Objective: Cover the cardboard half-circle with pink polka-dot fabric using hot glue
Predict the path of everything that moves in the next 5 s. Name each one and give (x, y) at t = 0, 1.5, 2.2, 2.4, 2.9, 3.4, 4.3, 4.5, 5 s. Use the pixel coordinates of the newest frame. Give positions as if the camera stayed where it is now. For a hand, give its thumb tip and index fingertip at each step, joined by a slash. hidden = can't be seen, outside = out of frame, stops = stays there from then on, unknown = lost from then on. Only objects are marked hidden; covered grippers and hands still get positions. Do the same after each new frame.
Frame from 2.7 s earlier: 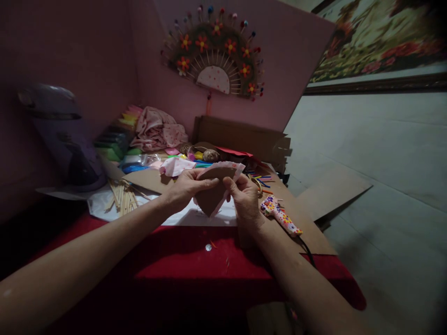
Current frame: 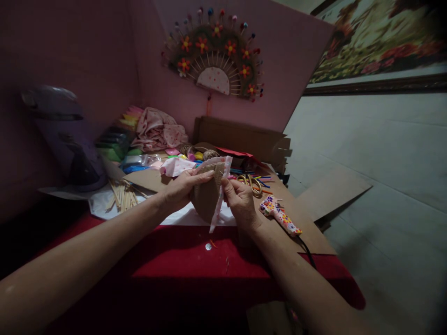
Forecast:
cardboard half-circle with pink fabric: (210, 190) (213, 189) (216, 186) (216, 186) (213, 190) (204, 201) (215, 185) (214, 183) (211, 182)
left hand: (215, 174)/(219, 172) (216, 174)/(219, 175) (211, 165)/(203, 178) (212, 166)/(203, 178) (195, 151)/(217, 174) (216, 181)/(221, 187) (217, 177)/(222, 172) (215, 176)/(219, 170) (211, 174)/(213, 167)
right hand: (223, 180)/(226, 199) (224, 177)/(229, 196) (231, 172)/(235, 192) (230, 172)/(235, 193) (226, 175)/(230, 194) (217, 187)/(222, 204) (230, 175)/(232, 193) (243, 171)/(230, 188) (229, 181)/(224, 171)

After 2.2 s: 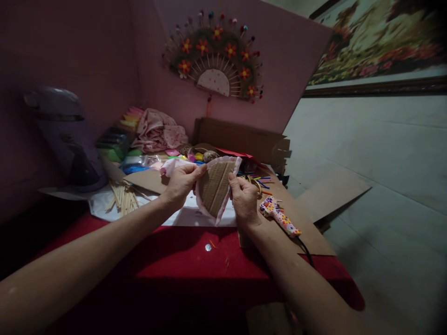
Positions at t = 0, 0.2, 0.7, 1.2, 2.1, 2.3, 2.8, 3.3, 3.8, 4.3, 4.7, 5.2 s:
cardboard half-circle with pink fabric: (217, 187) (216, 187) (213, 191) (204, 202) (215, 186) (214, 184) (211, 183) (208, 181) (207, 181) (209, 185) stops
left hand: (211, 166)/(203, 179) (212, 167)/(204, 179) (195, 153)/(217, 175) (216, 182)/(221, 188) (217, 178)/(222, 173) (215, 177)/(219, 171) (211, 175)/(214, 168) (208, 173)/(210, 169) (210, 173)/(211, 167) (212, 177)/(214, 169) stops
right hand: (231, 173)/(235, 193) (230, 173)/(235, 193) (226, 176)/(230, 195) (217, 187)/(222, 205) (230, 176)/(232, 194) (243, 172)/(230, 188) (229, 182)/(224, 172) (228, 173)/(221, 176) (220, 171)/(220, 176) (221, 176)/(225, 183) stops

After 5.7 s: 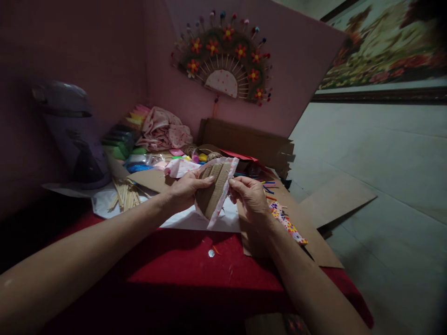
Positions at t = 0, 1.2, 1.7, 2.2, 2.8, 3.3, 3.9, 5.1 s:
cardboard half-circle with pink fabric: (215, 189) (224, 181) (218, 188) (217, 194) (217, 189) (219, 185) (225, 182) (225, 181)
left hand: (218, 181)/(221, 172) (228, 188)/(232, 182) (222, 179)/(223, 171) (218, 182)/(225, 181) (221, 181)/(224, 174) (222, 181)/(223, 170) (229, 188)/(231, 182) (226, 186)/(229, 183)
right hand: (229, 179)/(231, 189) (230, 185)/(231, 188) (239, 178)/(236, 178) (235, 177)/(233, 188) (237, 176)/(235, 181) (234, 181)/(231, 183) (234, 183)/(234, 185) (233, 184)/(231, 187)

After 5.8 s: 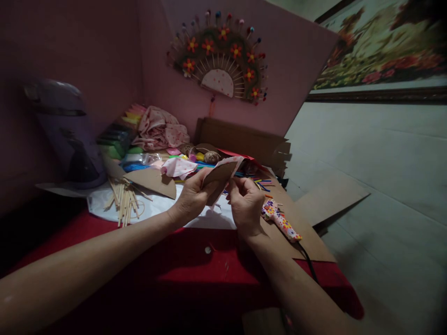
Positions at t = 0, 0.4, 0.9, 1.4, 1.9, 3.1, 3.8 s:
cardboard half-circle with pink fabric: (221, 180) (221, 182) (215, 187) (215, 190) (217, 193) (212, 194) (209, 204)
left hand: (220, 182)/(220, 180) (222, 184)/(221, 181) (218, 178)/(219, 163) (219, 181)/(222, 166) (222, 183)/(224, 168) (215, 182)/(218, 184) (216, 190)/(217, 193)
right hand: (230, 180)/(228, 183) (232, 184)/(231, 185) (241, 173)/(233, 180) (232, 175)/(231, 189) (222, 180)/(228, 188) (226, 180)/(224, 192) (231, 176)/(226, 194)

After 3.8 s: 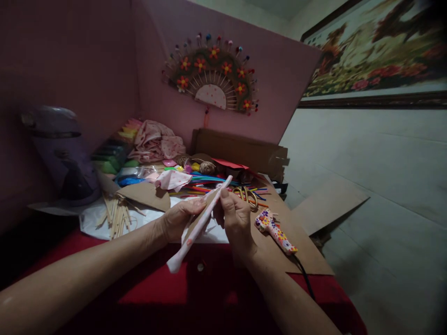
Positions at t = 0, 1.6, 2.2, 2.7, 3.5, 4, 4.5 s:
cardboard half-circle with pink fabric: (200, 221) (202, 200) (200, 191) (202, 192) (204, 206) stops
floral hot glue gun: (276, 232) (276, 232) (272, 228) (269, 225) (253, 191) (253, 192) (250, 191)
right hand: (221, 193)/(217, 210) (203, 206)/(201, 201) (242, 196)/(240, 195) (273, 231)/(270, 219) (246, 207)/(243, 206) (244, 205)/(242, 205) (241, 204)/(240, 206)

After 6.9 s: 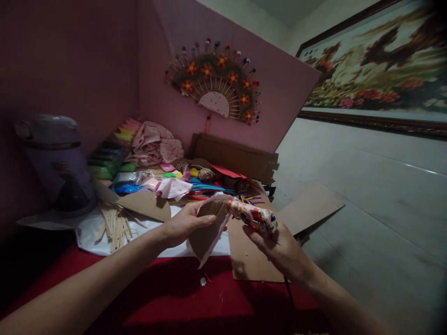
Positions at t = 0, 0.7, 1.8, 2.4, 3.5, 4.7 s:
floral hot glue gun: (254, 216) (248, 216) (250, 215) (247, 214) (246, 215) (240, 217)
right hand: (245, 226)/(241, 223) (240, 227)/(234, 218) (240, 226)/(240, 229) (235, 225)/(237, 235) (235, 226)/(237, 236) (229, 228)/(224, 225)

